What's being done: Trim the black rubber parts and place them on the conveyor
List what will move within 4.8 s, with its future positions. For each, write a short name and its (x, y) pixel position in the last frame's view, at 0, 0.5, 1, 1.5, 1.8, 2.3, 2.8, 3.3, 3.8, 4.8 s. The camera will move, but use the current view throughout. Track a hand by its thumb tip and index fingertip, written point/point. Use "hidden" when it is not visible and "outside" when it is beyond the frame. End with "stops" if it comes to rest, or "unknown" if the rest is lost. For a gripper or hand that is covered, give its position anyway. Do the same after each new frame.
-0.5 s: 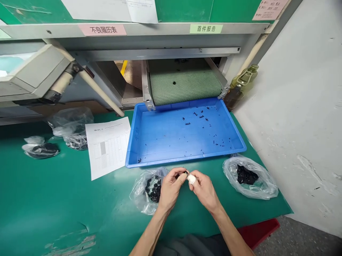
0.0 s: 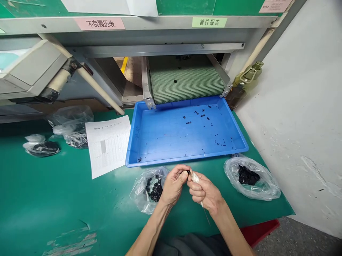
thin metal trimming knife: (199, 193) (202, 193) (203, 183) (203, 186) (204, 187) (212, 190) (224, 193) (210, 185) (199, 202) (204, 223)
small black rubber part: (188, 172) (191, 168) (191, 171) (190, 173) (190, 174) (193, 175) (194, 177) (192, 172) (185, 195) (145, 207)
left hand: (188, 174)/(188, 170) (191, 169)/(191, 166) (192, 172)/(189, 169) (191, 174)/(186, 171) (193, 175)/(187, 172) (195, 178)/(190, 174) (196, 181)/(192, 176) (192, 173)/(191, 171) (182, 193)/(183, 192) (145, 208)/(144, 196)
right hand: (191, 175)/(191, 181) (195, 173)/(193, 178) (198, 174)/(190, 170) (195, 177)/(187, 171) (197, 179)/(189, 175) (206, 181)/(195, 174) (208, 186)/(196, 178) (205, 177)/(197, 172) (192, 195)/(184, 193) (196, 199)/(190, 195)

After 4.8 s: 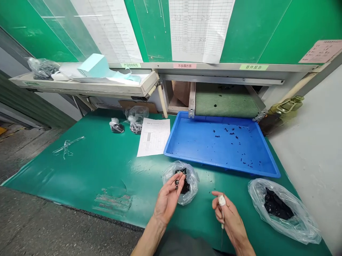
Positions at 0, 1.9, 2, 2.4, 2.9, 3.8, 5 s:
thin metal trimming knife: (222, 220) hidden hidden (236, 200) (236, 200) (231, 200) (225, 197)
small black rubber part: (177, 183) (222, 116) (225, 128) (220, 166) (210, 176) (203, 174) (206, 179)
left hand: (176, 184)/(178, 174) (225, 118)/(221, 116) (227, 129)/(222, 127) (222, 168)/(218, 162) (210, 176)/(209, 171) (203, 174)/(202, 171) (206, 177)/(202, 174)

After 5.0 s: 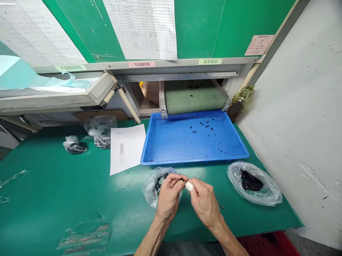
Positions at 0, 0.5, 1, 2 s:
thin metal trimming knife: (205, 195) (193, 179) (195, 180) (202, 188)
small black rubber part: (185, 182) (177, 175) (179, 179) (167, 188)
left hand: (183, 181)/(180, 179) (178, 174)/(176, 173) (186, 179)/(186, 178) (166, 186)/(167, 183)
right hand: (193, 186)/(186, 192) (190, 175)/(186, 178) (193, 177)/(190, 181) (199, 184)/(196, 186)

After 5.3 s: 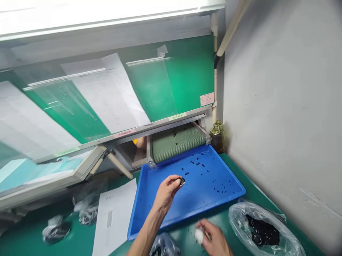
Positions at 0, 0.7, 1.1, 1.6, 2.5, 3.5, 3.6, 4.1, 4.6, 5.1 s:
thin metal trimming knife: (205, 236) (209, 253) outside outside outside outside outside outside outside outside
round black rubber cap: (181, 182) (192, 240) (188, 252) (193, 255) outside outside outside (196, 255) (205, 252) (201, 255)
left hand: (181, 180)/(180, 178) (174, 242)/(176, 238) outside (190, 253)/outside outside outside outside (194, 249)/outside (203, 251)/(207, 252) (199, 248)/(202, 232)
right hand: (197, 234)/(193, 232) (201, 243)/(196, 244) outside outside outside outside outside (215, 255)/(200, 243) (215, 255)/(206, 250) outside/(224, 246)

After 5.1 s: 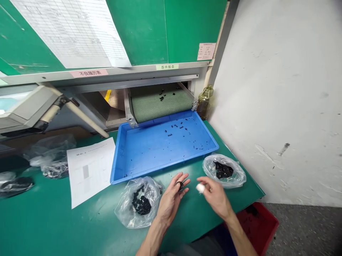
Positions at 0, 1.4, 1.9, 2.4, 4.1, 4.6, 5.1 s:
thin metal trimming knife: (207, 191) (185, 188) (193, 181) (195, 187) hidden hidden (189, 173)
round black rubber cap: (180, 186) (176, 183) (174, 181) (179, 184) hidden hidden hidden
small black rubber part: hidden hidden hidden hidden (165, 98) (164, 96) (166, 124)
left hand: (179, 181)/(182, 173) (177, 182)/(176, 182) (171, 177)/(170, 175) (174, 181)/(174, 179) (168, 98)/(168, 97) (166, 95)/(165, 95) (165, 123)/(165, 124)
right hand: (205, 186)/(198, 180) (182, 184)/(176, 185) (193, 181)/(183, 176) (190, 184)/(181, 181) unknown

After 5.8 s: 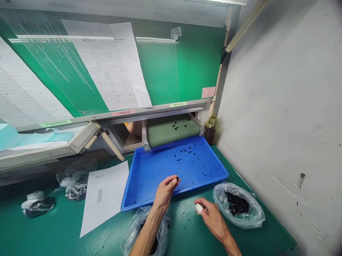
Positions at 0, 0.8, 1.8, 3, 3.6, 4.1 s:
thin metal trimming knife: (204, 212) (199, 211) (200, 215) (203, 218) (202, 225) (192, 215)
small black rubber part: (177, 179) (187, 203) (180, 205) (180, 209) (179, 209) (180, 205)
left hand: (179, 179)/(177, 177) (185, 202)/(184, 200) (179, 204)/(177, 202) (180, 210)/(178, 207) (180, 211)/(178, 207) (180, 206)/(178, 203)
right hand: (201, 206)/(194, 204) (194, 206)/(186, 203) (195, 212)/(186, 201) (190, 212)/(183, 215) (189, 215)/(185, 222) (184, 208)/(185, 215)

